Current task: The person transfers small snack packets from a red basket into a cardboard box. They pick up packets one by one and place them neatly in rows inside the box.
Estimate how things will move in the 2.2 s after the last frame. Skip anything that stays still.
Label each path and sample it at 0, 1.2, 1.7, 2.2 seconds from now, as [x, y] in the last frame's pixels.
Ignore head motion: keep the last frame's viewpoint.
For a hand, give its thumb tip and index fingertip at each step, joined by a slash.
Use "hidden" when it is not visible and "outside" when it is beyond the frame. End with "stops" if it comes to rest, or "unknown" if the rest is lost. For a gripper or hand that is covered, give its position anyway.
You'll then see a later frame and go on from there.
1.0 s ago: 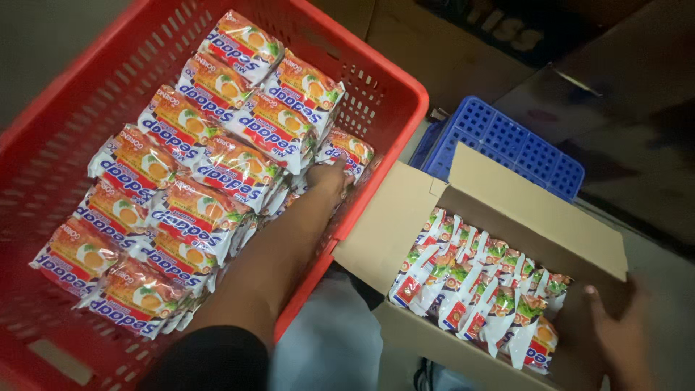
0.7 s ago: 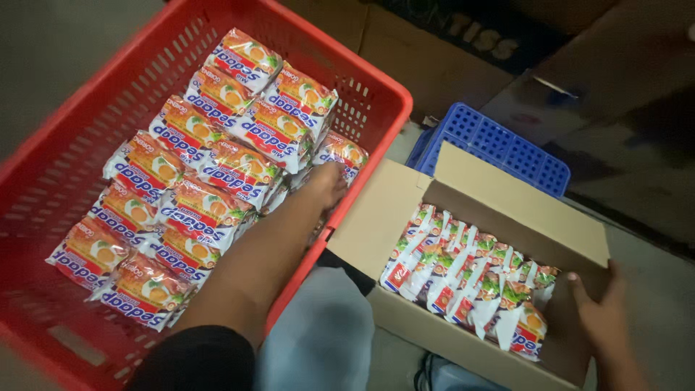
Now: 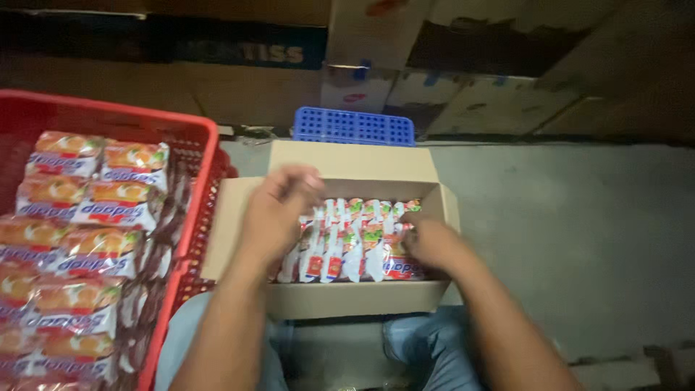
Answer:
orange and white Sedaap noodle packet: [400, 256] [386, 203] [190, 170] [201, 256]
left hand: [310, 189]/[314, 183] [380, 227]/[373, 207] [159, 216]/[165, 173] [205, 263]/[198, 277]
right hand: [410, 238]/[401, 227] [407, 213]/[401, 198] [419, 205]/[448, 184] [434, 201]/[464, 182]

